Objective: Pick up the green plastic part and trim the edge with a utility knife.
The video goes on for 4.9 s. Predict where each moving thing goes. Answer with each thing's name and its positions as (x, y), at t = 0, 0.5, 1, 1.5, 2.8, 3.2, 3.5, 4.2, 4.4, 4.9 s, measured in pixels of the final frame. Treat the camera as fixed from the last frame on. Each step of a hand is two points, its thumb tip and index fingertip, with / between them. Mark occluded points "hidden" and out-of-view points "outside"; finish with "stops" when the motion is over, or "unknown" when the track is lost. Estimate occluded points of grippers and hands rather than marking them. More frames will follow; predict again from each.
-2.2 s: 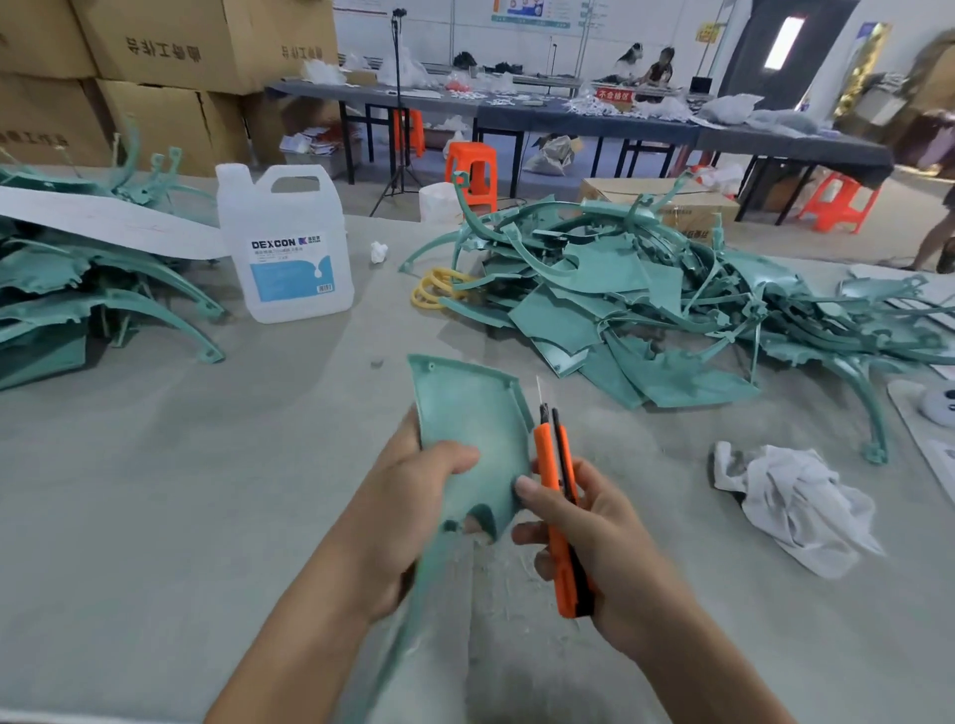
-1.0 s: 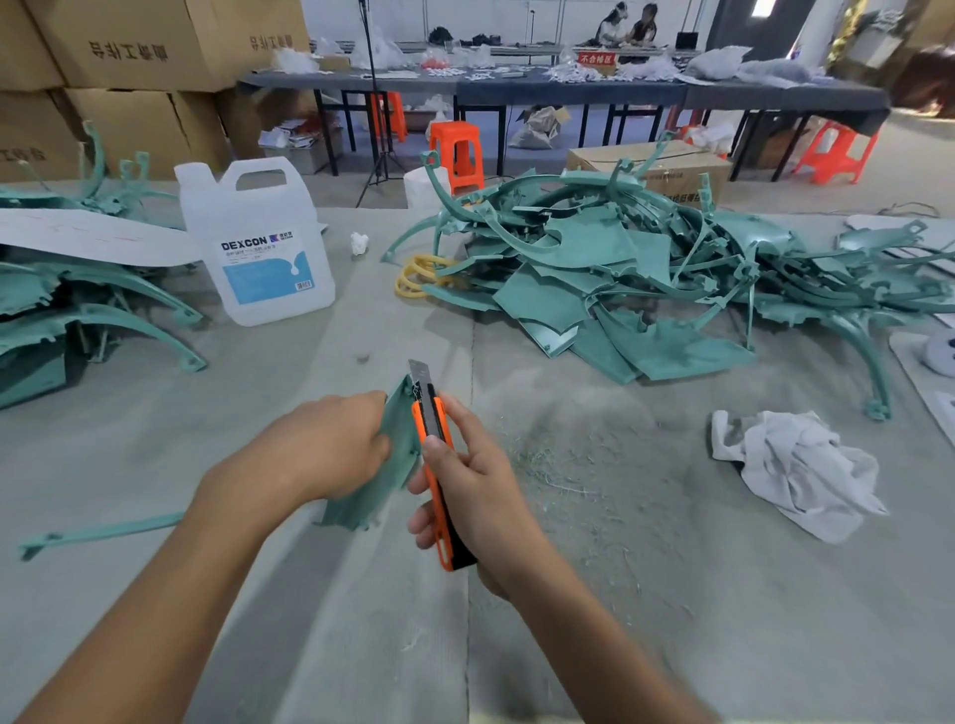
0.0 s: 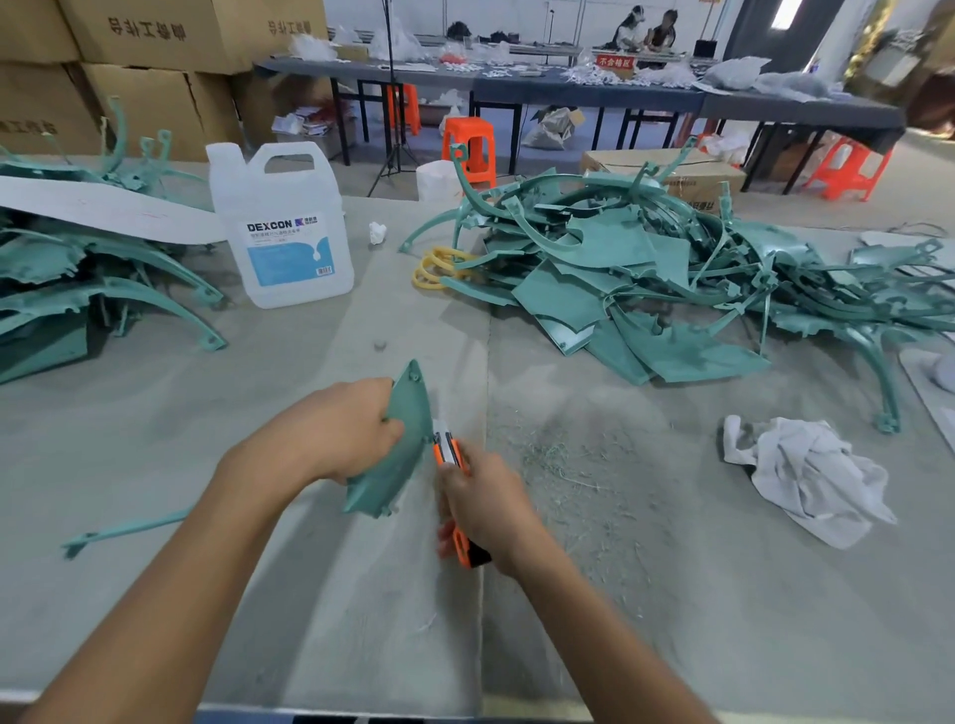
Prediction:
orange utility knife: (457, 493) (451, 448) (458, 502) (447, 482) (579, 461) (587, 493) (520, 531) (504, 486) (540, 465) (620, 412)
green plastic part with curved arm: (397, 448) (399, 448) (392, 447) (393, 449) (458, 448) (489, 429) (422, 430) (415, 436) (407, 438) (390, 463)
left hand: (392, 419)/(379, 425) (389, 416)/(384, 425) (387, 418)/(378, 427) (388, 420)/(381, 425) (393, 487)/(443, 437) (419, 473)/(399, 518) (463, 451)/(485, 464) (400, 473)/(425, 412) (371, 504)/(390, 412) (359, 525)/(377, 436)
right hand: (449, 469)/(436, 475) (440, 408)/(447, 373) (446, 469)/(443, 470) (436, 446)/(436, 427) (521, 446)/(537, 435) (547, 461)/(566, 463) (473, 486)/(487, 491) (477, 489)/(461, 452) (500, 462)/(486, 432) (600, 412)/(598, 410)

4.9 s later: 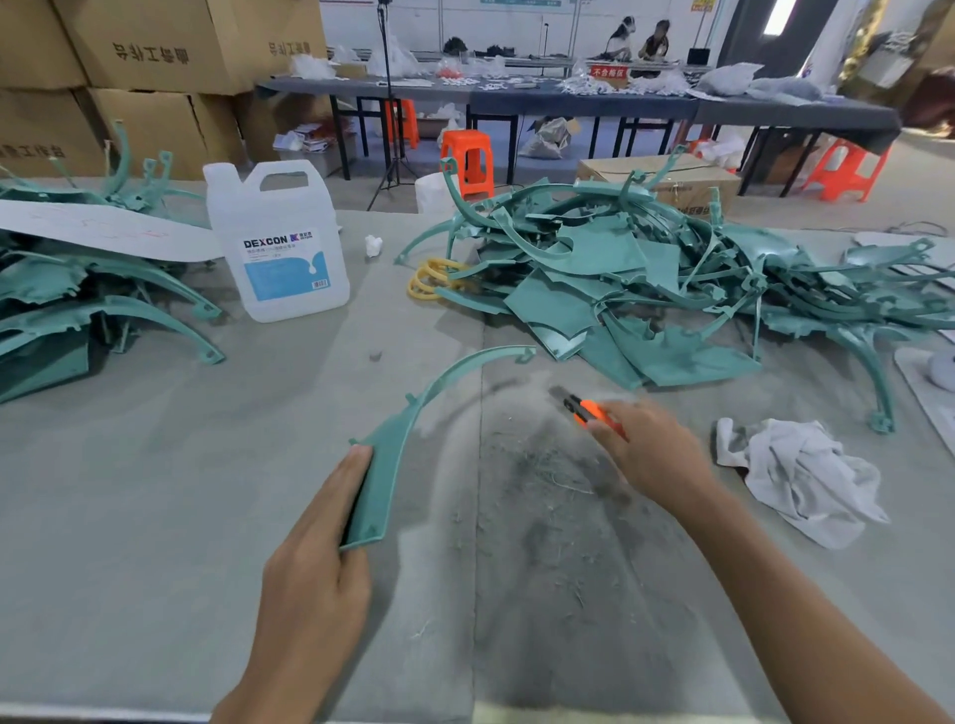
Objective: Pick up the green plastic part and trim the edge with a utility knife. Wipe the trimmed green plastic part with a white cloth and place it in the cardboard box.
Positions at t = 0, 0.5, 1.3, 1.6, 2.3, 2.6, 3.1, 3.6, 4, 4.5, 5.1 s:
orange utility knife: (595, 415) (645, 472) stops
white cloth: (804, 476) (829, 458) (484, 391) (609, 292) (435, 413) (499, 383) (581, 410) (472, 402) (431, 405) (459, 391) (548, 566)
green plastic part with curved arm: (380, 470) (392, 452) (444, 519) (420, 474) (388, 383) (473, 388) (496, 456) (453, 355) (445, 348) (413, 360) (458, 425)
left hand: (351, 532)/(366, 444) (393, 495)/(388, 459) (475, 506)/(509, 467) (441, 517)/(439, 487) (329, 389)/(412, 365) (481, 434)/(499, 388) (472, 424)/(504, 414) (464, 403)/(496, 394) (435, 382)/(511, 415) (408, 395)/(485, 391) (375, 384)/(433, 391)
right hand: (591, 417)/(590, 415) (739, 432)/(767, 421) (480, 388)/(477, 351) (641, 287)/(634, 253) (447, 494)/(429, 434) (443, 407)/(428, 403) (568, 391)/(525, 437) (482, 455)/(466, 398) (442, 453)/(413, 413) (469, 450)/(446, 422) (509, 457)/(483, 437)

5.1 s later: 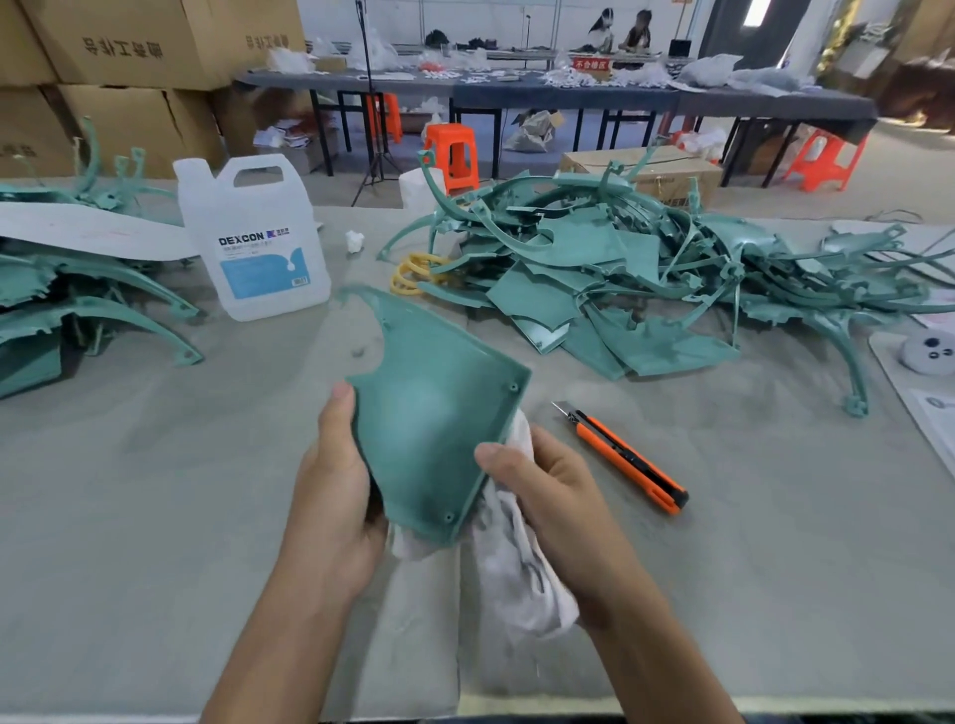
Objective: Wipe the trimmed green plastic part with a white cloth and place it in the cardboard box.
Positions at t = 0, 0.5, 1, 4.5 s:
white cloth: (510, 552) (455, 426) (496, 381) (695, 409)
green plastic part with curved arm: (433, 418) (390, 450) (405, 448) hidden
left hand: (348, 378)/(409, 385) (358, 412)/(406, 392) (339, 412)/(412, 389) (176, 505)/(180, 500)
right hand: (484, 447)/(457, 429) (468, 473)/(439, 441) (493, 404)/(482, 400) (621, 464)/(623, 437)

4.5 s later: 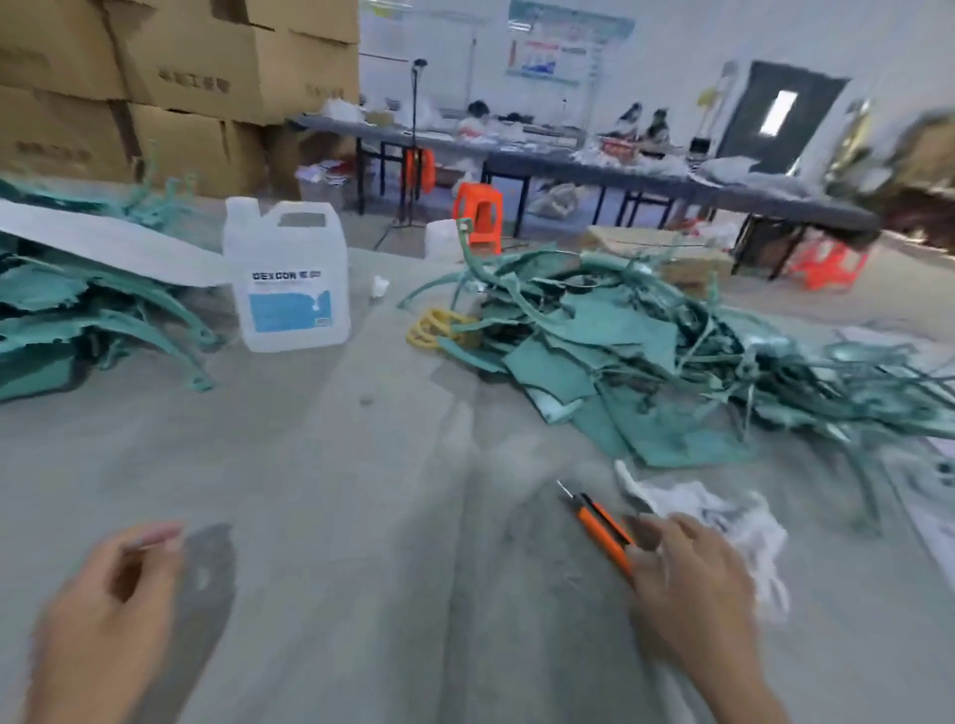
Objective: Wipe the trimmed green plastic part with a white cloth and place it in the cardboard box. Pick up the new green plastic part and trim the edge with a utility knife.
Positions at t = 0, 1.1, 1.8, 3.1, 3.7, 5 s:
orange utility knife: (604, 533) (604, 533) (608, 511) (575, 457) (542, 543) (620, 460)
white cloth: (724, 522) (779, 498) (756, 573) stops
green plastic part with curved arm: (600, 318) (555, 327) (432, 503) (494, 520) (499, 512) (511, 503)
left hand: (170, 538)/(175, 533) (456, 382)/(422, 414) (370, 571)/(347, 513) (454, 513)/(478, 510) (476, 518)/(463, 554) (484, 512)/(462, 551)
right hand: (633, 560)/(637, 531) (703, 541)/(712, 531) (614, 534)/(625, 524) (540, 484)/(558, 473) (535, 577)/(528, 532) (615, 473)/(612, 462)

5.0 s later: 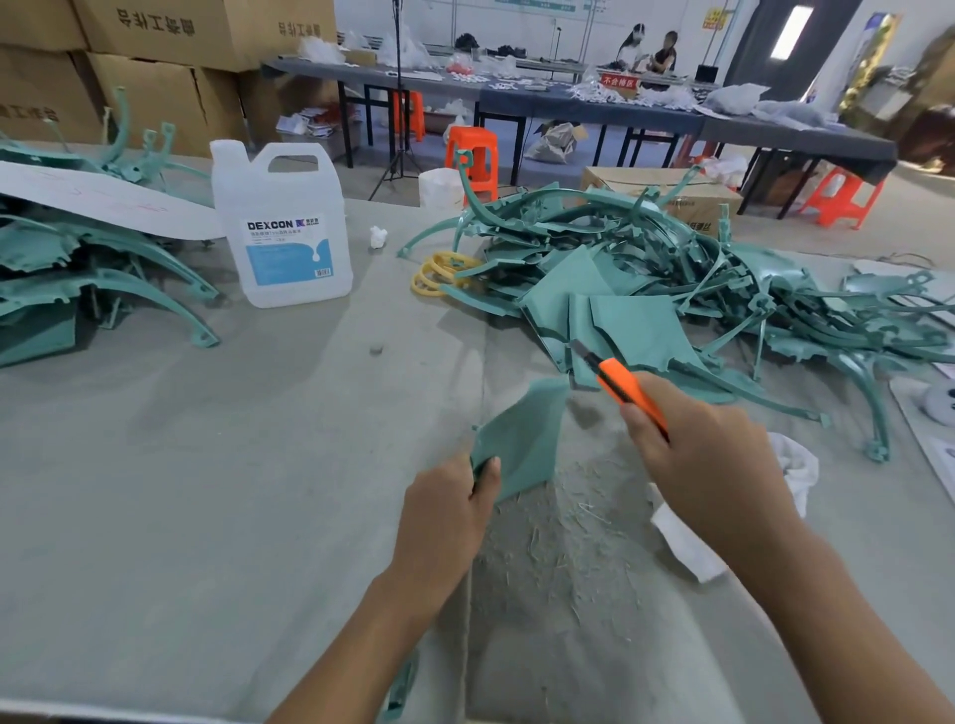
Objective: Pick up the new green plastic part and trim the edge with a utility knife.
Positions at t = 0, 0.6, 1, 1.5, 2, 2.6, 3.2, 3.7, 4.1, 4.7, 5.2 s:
orange utility knife: (630, 391) (594, 390) (588, 401) (582, 412) (604, 420) (678, 421) (656, 448) (618, 518) (593, 529) (556, 542) (566, 492)
green plastic part with curved arm: (522, 440) (521, 441) (521, 443) (522, 444) (530, 449) (536, 451) (494, 484) (443, 496) (456, 489) (439, 433) (434, 437)
left hand: (496, 451)/(476, 489) (493, 451)/(474, 488) (495, 452)/(474, 487) (496, 454)/(479, 485) (503, 464)/(487, 488) (505, 475)/(495, 489) (440, 477)/(471, 451) (394, 535)/(370, 529) (447, 523)/(449, 527) (425, 475)/(429, 482) (394, 486)/(399, 508)
right hand: (625, 403)/(622, 394) (592, 403)/(585, 390) (587, 415)/(577, 402) (586, 424)/(578, 409) (611, 430)/(614, 446) (681, 429)/(687, 457) (661, 465)/(647, 453) (620, 542)/(607, 523) (589, 558)/(587, 540) (568, 571)/(555, 550) (570, 524)/(555, 499)

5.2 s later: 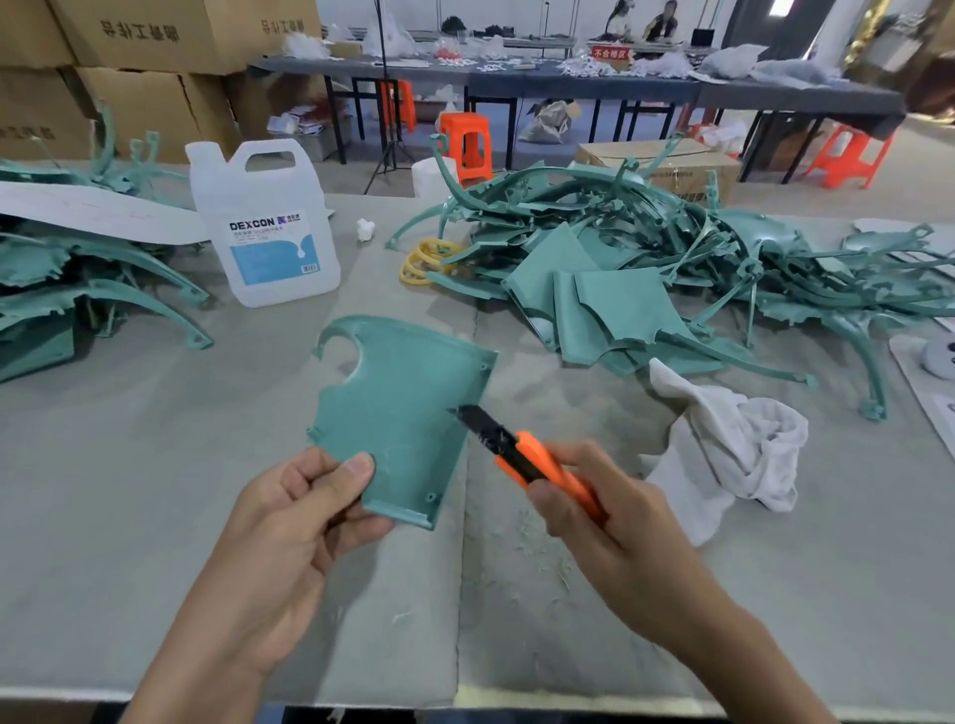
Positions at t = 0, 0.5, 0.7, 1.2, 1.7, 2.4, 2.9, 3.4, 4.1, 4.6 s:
orange utility knife: (534, 464) (587, 381) (551, 406) (586, 392) (560, 397) (501, 425) (491, 443) (553, 377) (472, 467) (551, 374)
green plastic part with curved arm: (406, 418) (424, 437) (413, 423) (437, 445) (461, 469) (436, 402) (439, 390) (424, 433) (409, 444) (416, 445)
left hand: (366, 467)/(371, 488) (371, 487)/(392, 493) (375, 475)/(383, 492) (371, 505)/(405, 496) (398, 475)/(402, 437) (406, 437)/(424, 374) (411, 422)/(419, 375) (390, 474)/(399, 415) (374, 486)/(384, 421) (379, 488)/(386, 425)
right hand: (538, 494)/(526, 471) (582, 394)/(576, 392) (555, 436)/(541, 420) (577, 404)/(574, 406) (508, 410)/(537, 408) (498, 436)/(510, 457) (491, 452)/(516, 467) (549, 382)/(559, 392) (472, 478)/(473, 463) (560, 378)/(572, 389)

